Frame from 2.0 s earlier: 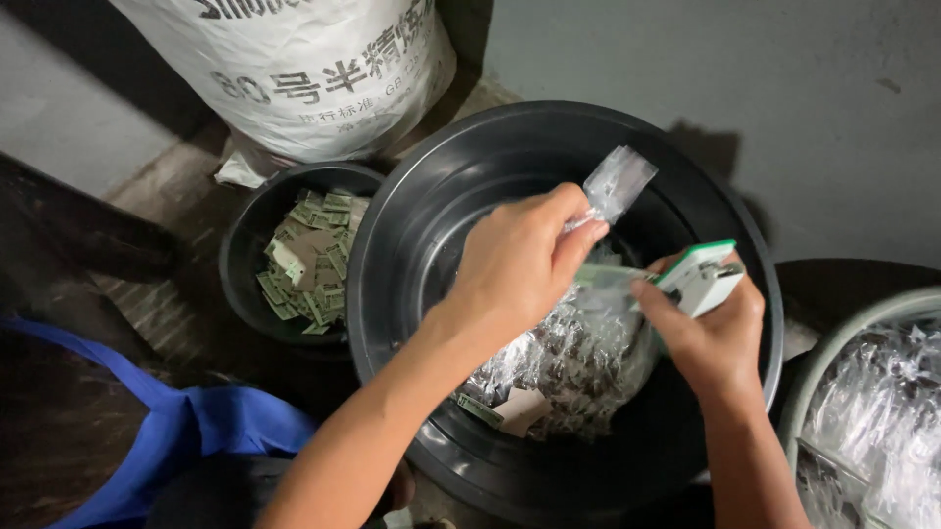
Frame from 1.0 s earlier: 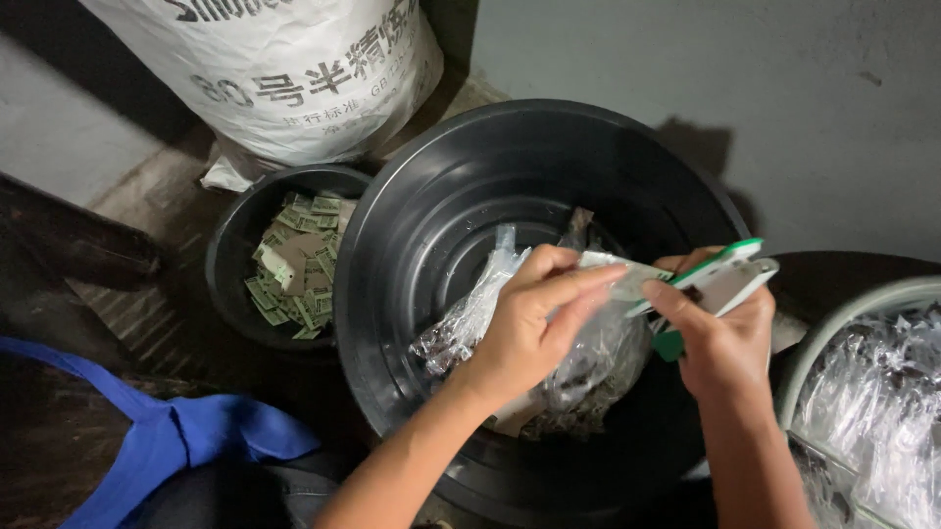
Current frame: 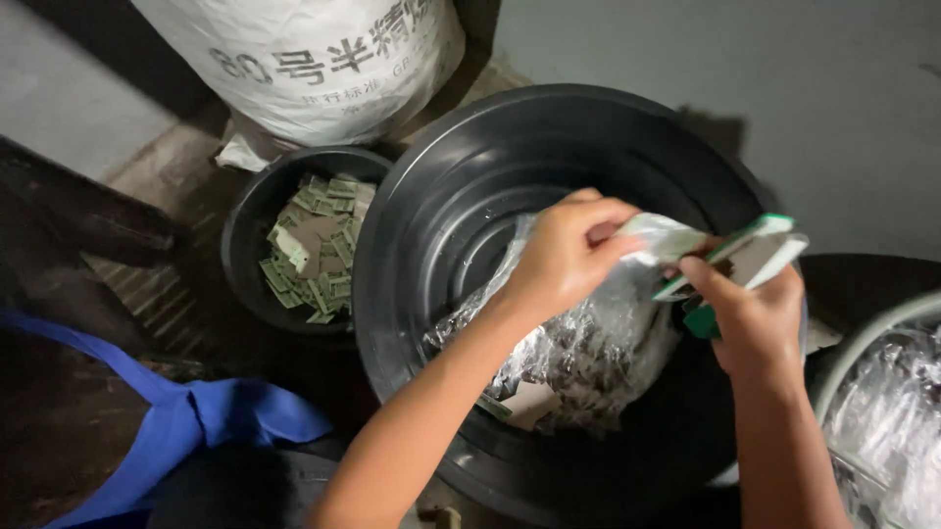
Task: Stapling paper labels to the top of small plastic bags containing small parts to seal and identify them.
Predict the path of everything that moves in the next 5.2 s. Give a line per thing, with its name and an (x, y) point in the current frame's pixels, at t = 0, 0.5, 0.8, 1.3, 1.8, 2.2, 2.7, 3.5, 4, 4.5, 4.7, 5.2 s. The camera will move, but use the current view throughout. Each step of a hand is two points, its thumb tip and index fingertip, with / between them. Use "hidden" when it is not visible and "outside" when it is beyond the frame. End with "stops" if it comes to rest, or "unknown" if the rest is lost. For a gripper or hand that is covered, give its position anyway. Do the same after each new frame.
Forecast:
green and white stapler: (738, 264) (811, 262) (775, 265) (687, 275) (738, 275) (748, 286) (783, 280) (695, 267) (730, 280) (730, 279) (785, 279) (803, 267)
green paper label with stapled bags: (660, 238) (719, 229) (688, 235) (602, 274) (649, 263) (649, 268) (676, 254) (641, 274) (659, 269) (635, 273) (652, 287) (673, 293)
clear plastic bag of small parts: (637, 279) (675, 258) (657, 267) hidden hidden hidden hidden hidden hidden hidden hidden hidden
clear plastic bag of small parts: (516, 250) (518, 267) (511, 259) (566, 215) (542, 198) (553, 163) (573, 156) (637, 218) (645, 284) (622, 311) (637, 330) (646, 336)
left hand: (638, 238)/(646, 228) (505, 284)/(508, 284) (510, 240)/(509, 243) (566, 209)/(550, 205) (509, 206)/(516, 216) (564, 178)/(524, 160) (544, 172)/(551, 148) (660, 249)/(642, 247) (676, 274)/(697, 259) (639, 283)/(649, 255) (645, 292)/(638, 282) (636, 293)/(645, 293)
right hand: (686, 261)/(703, 246) (751, 241)/(787, 224) (723, 250)/(756, 240) (634, 291)/(660, 273) (685, 278)/(703, 275) (690, 287)/(704, 278) (721, 276)/(734, 271) (642, 272)/(667, 260) (651, 283)/(691, 267) (657, 280)/(695, 272) (768, 244)/(780, 254) (854, 230)/(794, 247)

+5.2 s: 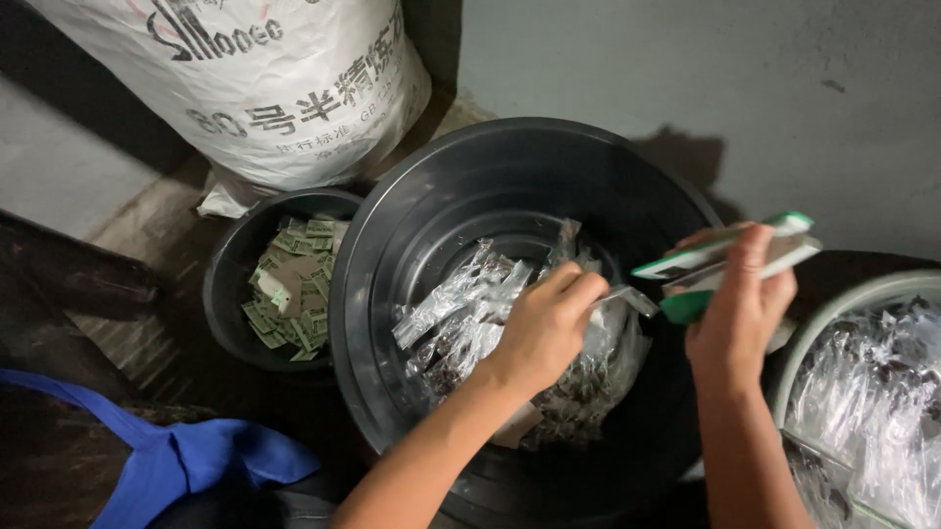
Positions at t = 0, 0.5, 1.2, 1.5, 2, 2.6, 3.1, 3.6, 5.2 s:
green and white stapler: (726, 264) (680, 271) (666, 274) (712, 269) (660, 275) (656, 283) (621, 294) (614, 286) hidden
green paper label with stapled bags: (622, 298) (611, 320) (596, 307) (568, 300) (613, 326) (589, 277) (573, 276) (564, 289) hidden
clear plastic bag of small parts: (603, 341) (606, 374) (592, 359) (560, 341) (617, 374) (582, 331) hidden hidden hidden
left hand: (590, 301)/(596, 301) (630, 332)/(616, 304) (596, 316)/(581, 314) (561, 300)/(547, 297) (622, 336)/(601, 331) (576, 293)/(544, 275) (559, 301)/(549, 261) (532, 297)/(532, 299) (519, 448)/(529, 431)
right hand: (761, 228)/(718, 247) (669, 236)/(666, 267) (648, 246)/(657, 264) (752, 231)/(718, 246) (653, 237)/(652, 277) (615, 295)/(641, 277) (594, 306)/(616, 288) (596, 309)/(613, 291) unknown

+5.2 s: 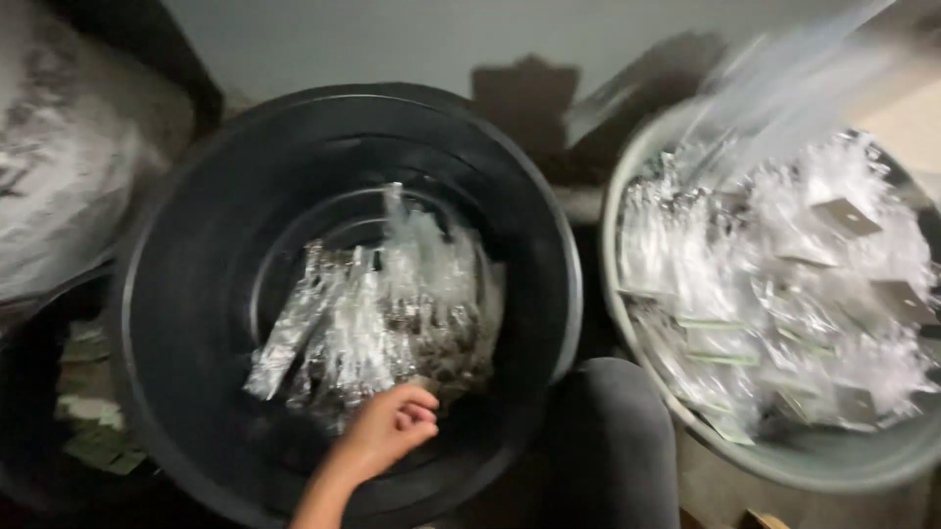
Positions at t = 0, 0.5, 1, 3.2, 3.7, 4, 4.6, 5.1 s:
green and white stapler: hidden (878, 94) (718, 251) hidden (418, 273) (432, 239) (486, 174) (429, 212)
green paper label: hidden hidden hidden (380, 403) (309, 278) (337, 256) (377, 192) (328, 253)
clear plastic bag of small parts: (290, 331) (290, 331) (290, 331) (290, 331) (290, 331) (290, 331) (309, 295) (280, 185)
left hand: (431, 429)/(435, 408) (406, 415)/(409, 396) (402, 424)/(404, 405) (407, 395)/(414, 391) (340, 281)/(325, 279) (355, 281)/(359, 281) (279, 309)/(285, 319) (309, 223)/(295, 234)

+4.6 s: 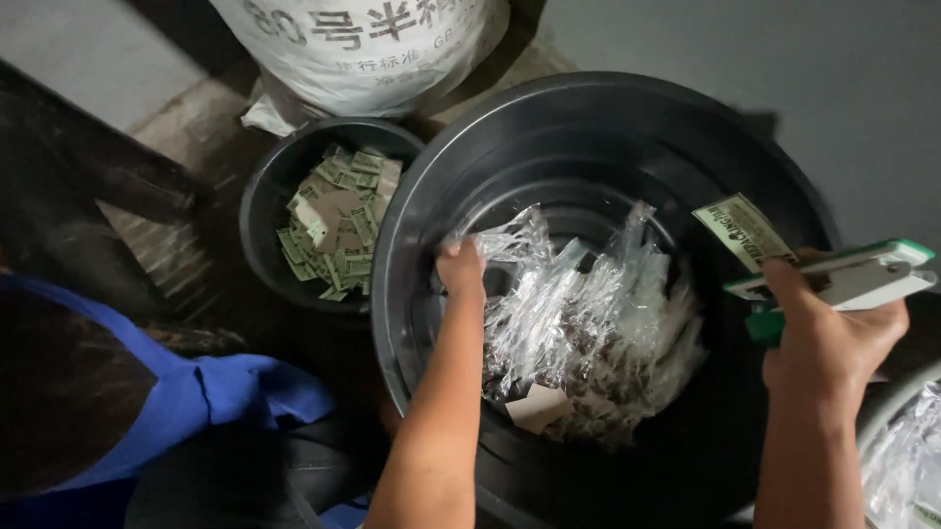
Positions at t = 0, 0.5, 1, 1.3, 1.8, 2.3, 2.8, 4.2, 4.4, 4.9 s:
green and white stapler: (838, 282) (754, 280) (858, 315) (845, 309) (876, 296) (785, 275) (875, 281) (866, 292) (852, 291) (784, 280)
green paper label: (744, 235) (663, 259) (715, 282) (724, 284) (681, 296) (659, 298) (763, 250) (747, 295) (730, 283) (698, 323)
clear plastic bag of small parts: (497, 242) (645, 167) (744, 267) (718, 328) (684, 343) (661, 346) (705, 272) (721, 347) (712, 332) (695, 303)
clear plastic bag of small parts: hidden hidden hidden hidden (548, 288) (548, 288) (558, 281) (719, 316) (694, 315) (688, 366)
left hand: (470, 237)/(468, 248) (638, 215)/(620, 216) (741, 304)/(754, 227) (733, 345)/(763, 297) (679, 310)/(676, 299) (663, 312)/(664, 310) (575, 232)/(561, 241) (695, 279)/(744, 293) (698, 298)/(717, 287) (700, 332)/(705, 324)
right hand: (775, 256)/(809, 247) (699, 273)/(723, 265) (753, 294)/(809, 288) (762, 303)/(798, 277) (855, 255)/(888, 259) (763, 242)/(767, 270) (809, 261)/(844, 248) (765, 283)/(802, 275) (761, 285)/(804, 269) (770, 247)/(757, 269)

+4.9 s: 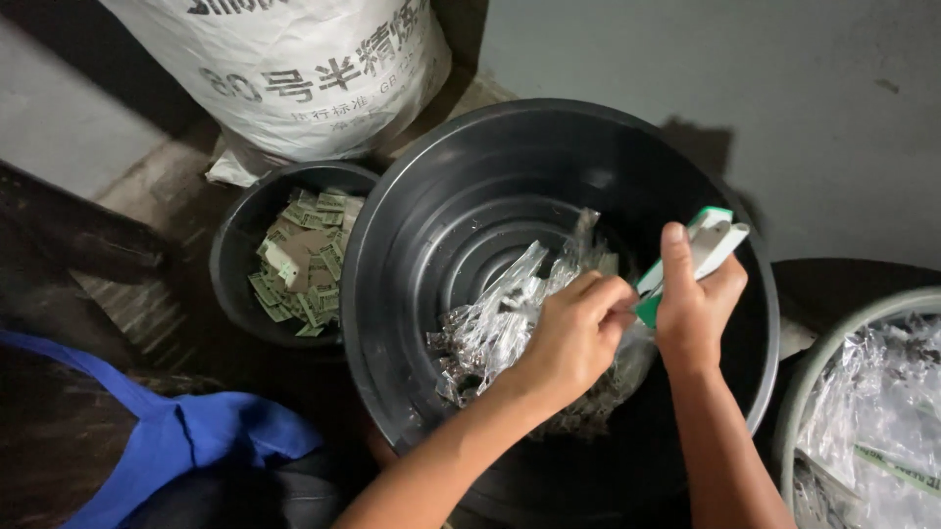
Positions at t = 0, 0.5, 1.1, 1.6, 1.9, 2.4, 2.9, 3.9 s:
green and white stapler: (694, 259) (717, 250) (761, 248) (675, 252) (721, 261) (701, 262) (698, 254) (709, 253)
green paper label: (629, 306) (643, 235) (682, 221) (622, 258) (619, 241) (603, 253) (634, 294) (581, 272)
clear plastic bag of small parts: (617, 286) (609, 269) (620, 258) hidden hidden hidden hidden hidden
clear plastic bag of small parts: (626, 345) (617, 259) (632, 247) hidden hidden hidden hidden hidden
clear plastic bag of small parts: (509, 287) (515, 266) (520, 250) (608, 218) (638, 217) (605, 282) (621, 331) (570, 320)
left hand: (632, 313)/(632, 304) (614, 242)/(624, 222) (509, 248)/(504, 255) (604, 271)/(596, 260) (644, 250)/(633, 165) (612, 261)/(631, 246) (634, 300)/(641, 281) (562, 275)/(539, 267)
right hand: (677, 232)/(673, 253) (671, 254)/(700, 242) (709, 243)/(740, 224) (624, 263)/(653, 245) (652, 260)/(682, 248) (640, 266)/(664, 253) (675, 235)/(680, 246) (670, 272)/(663, 260)

